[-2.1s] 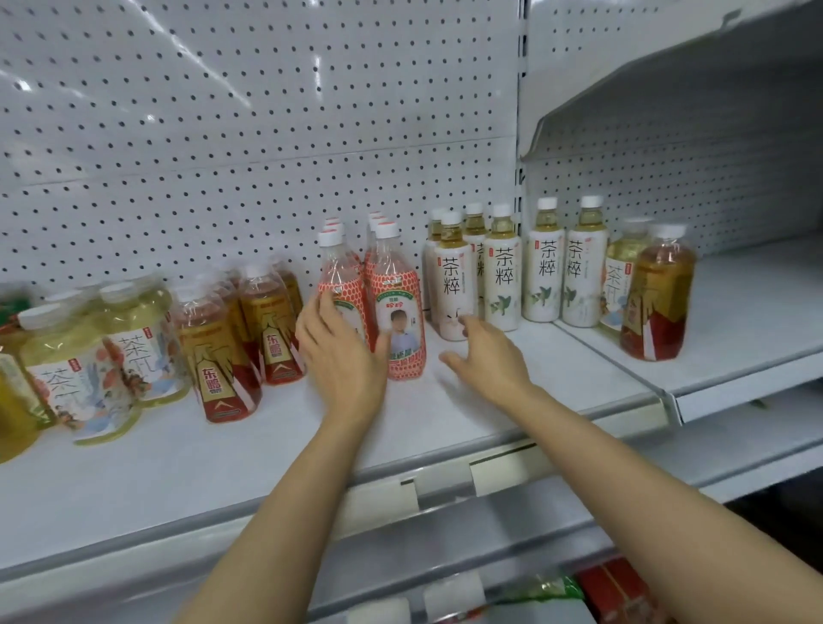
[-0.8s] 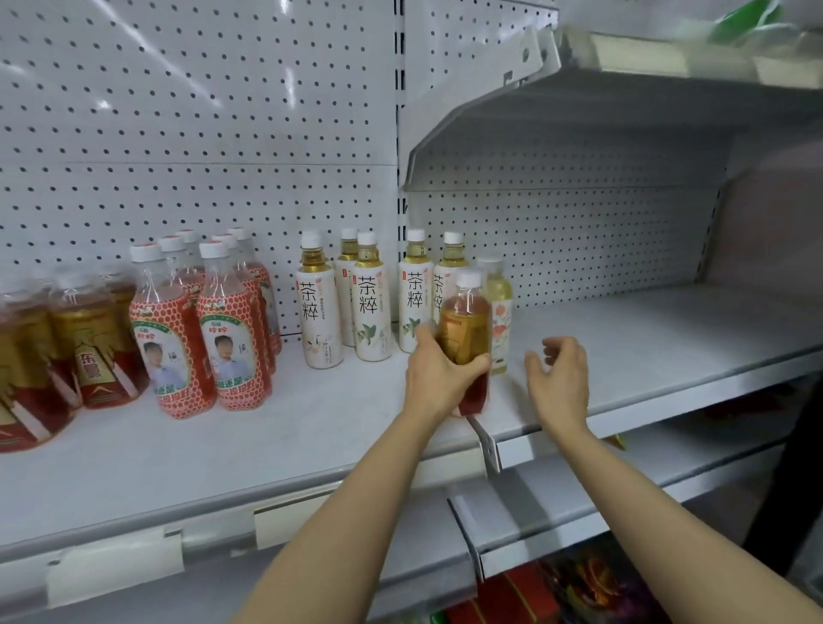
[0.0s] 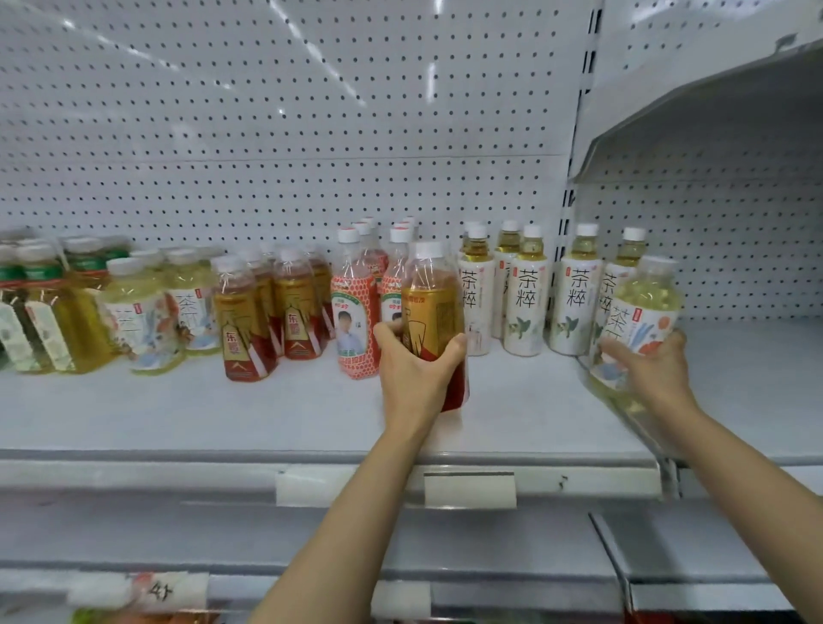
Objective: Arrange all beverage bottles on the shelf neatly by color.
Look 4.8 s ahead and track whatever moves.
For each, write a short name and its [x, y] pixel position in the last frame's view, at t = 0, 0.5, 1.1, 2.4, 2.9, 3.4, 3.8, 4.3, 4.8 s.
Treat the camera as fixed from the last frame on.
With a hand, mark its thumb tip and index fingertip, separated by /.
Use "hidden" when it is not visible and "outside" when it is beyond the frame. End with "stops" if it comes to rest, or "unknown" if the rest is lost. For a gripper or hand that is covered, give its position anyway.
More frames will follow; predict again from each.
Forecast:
amber energy drink bottle with gold and red label: [433, 325] [279, 343] [277, 340] [272, 334] [279, 326] stops
pale yellow Cha Pi tea bottle with illustrated label: [635, 332] [441, 358] [326, 346] [135, 353] [150, 343] [138, 337] [172, 327] [175, 318] [176, 319]
left hand: [462, 334]/[412, 324] [314, 356]/[272, 332] [310, 350]/[265, 330] [160, 349]/[142, 323] [170, 343]/[147, 308] [114, 311]/[98, 295] [159, 312]/[131, 291] [149, 321]/[128, 299] [139, 314]/[104, 259]
right hand: [604, 339]/[646, 331] [412, 379]/[445, 345] [301, 375]/[335, 333] [250, 347]/[297, 325] [262, 341]/[299, 318] [128, 378]/[165, 328] [144, 346]/[195, 323] [153, 335]/[195, 319] [162, 337]/[179, 311]

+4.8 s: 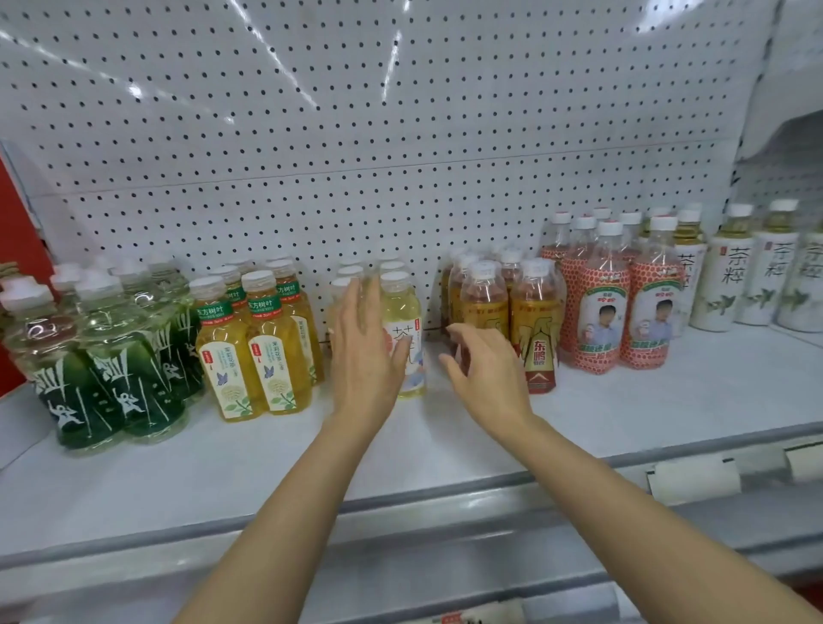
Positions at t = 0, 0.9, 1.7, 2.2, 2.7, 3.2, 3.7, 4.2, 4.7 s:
tall tea bottle with white leaf label: [818, 269] [818, 269] [818, 269] outside outside [795, 290] [748, 287] [741, 284] [737, 284]
tall tea bottle with white leaf label: [770, 265] [770, 265] [770, 265] [781, 258] [773, 265] [713, 290] [681, 292] [687, 291] [691, 290]
left hand: [402, 334]/[368, 277] [714, 357]/[685, 314] [790, 295]/[768, 266] [794, 252]/[775, 206] [800, 271]/[767, 222] [747, 291]/[711, 240] [736, 315]/[650, 281] [754, 314]/[670, 280] [738, 313]/[676, 288]
right hand: [444, 354]/[452, 325] [781, 379]/[786, 349] [822, 307]/outside [817, 289]/outside outside [787, 300]/[786, 271] [761, 320]/[750, 278] [742, 314]/[717, 271] [732, 310]/[743, 278]

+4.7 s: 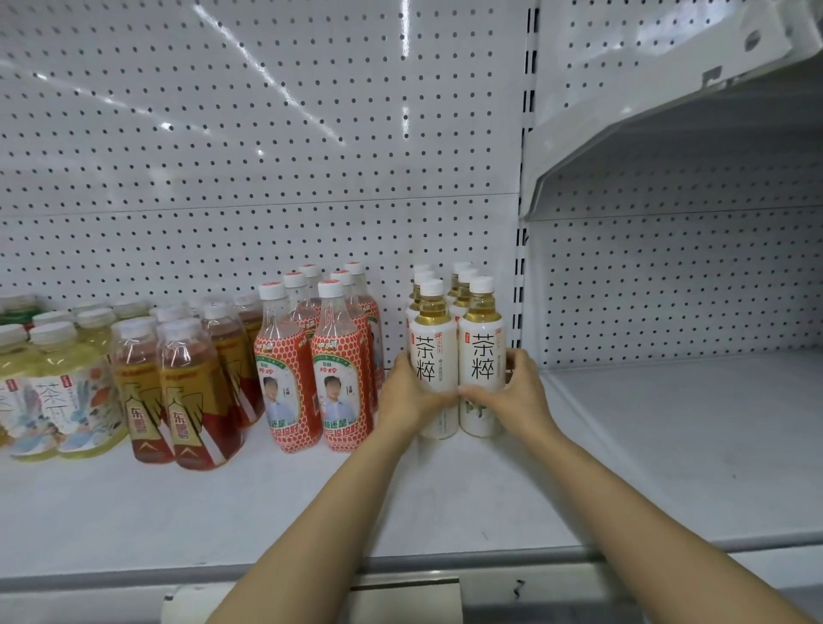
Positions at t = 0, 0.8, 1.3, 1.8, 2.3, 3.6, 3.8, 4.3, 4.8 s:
left hand: [464, 394]/[422, 356] [327, 423]/[288, 339] [280, 430]/[263, 341] [168, 451]/[103, 354] [186, 438]/[128, 349] outside outside outside outside
right hand: [458, 389]/[496, 351] [372, 428]/[382, 348] [357, 434]/[344, 360] [175, 434]/[204, 350] [204, 419]/[240, 356] outside outside outside [49, 433]/[53, 383]

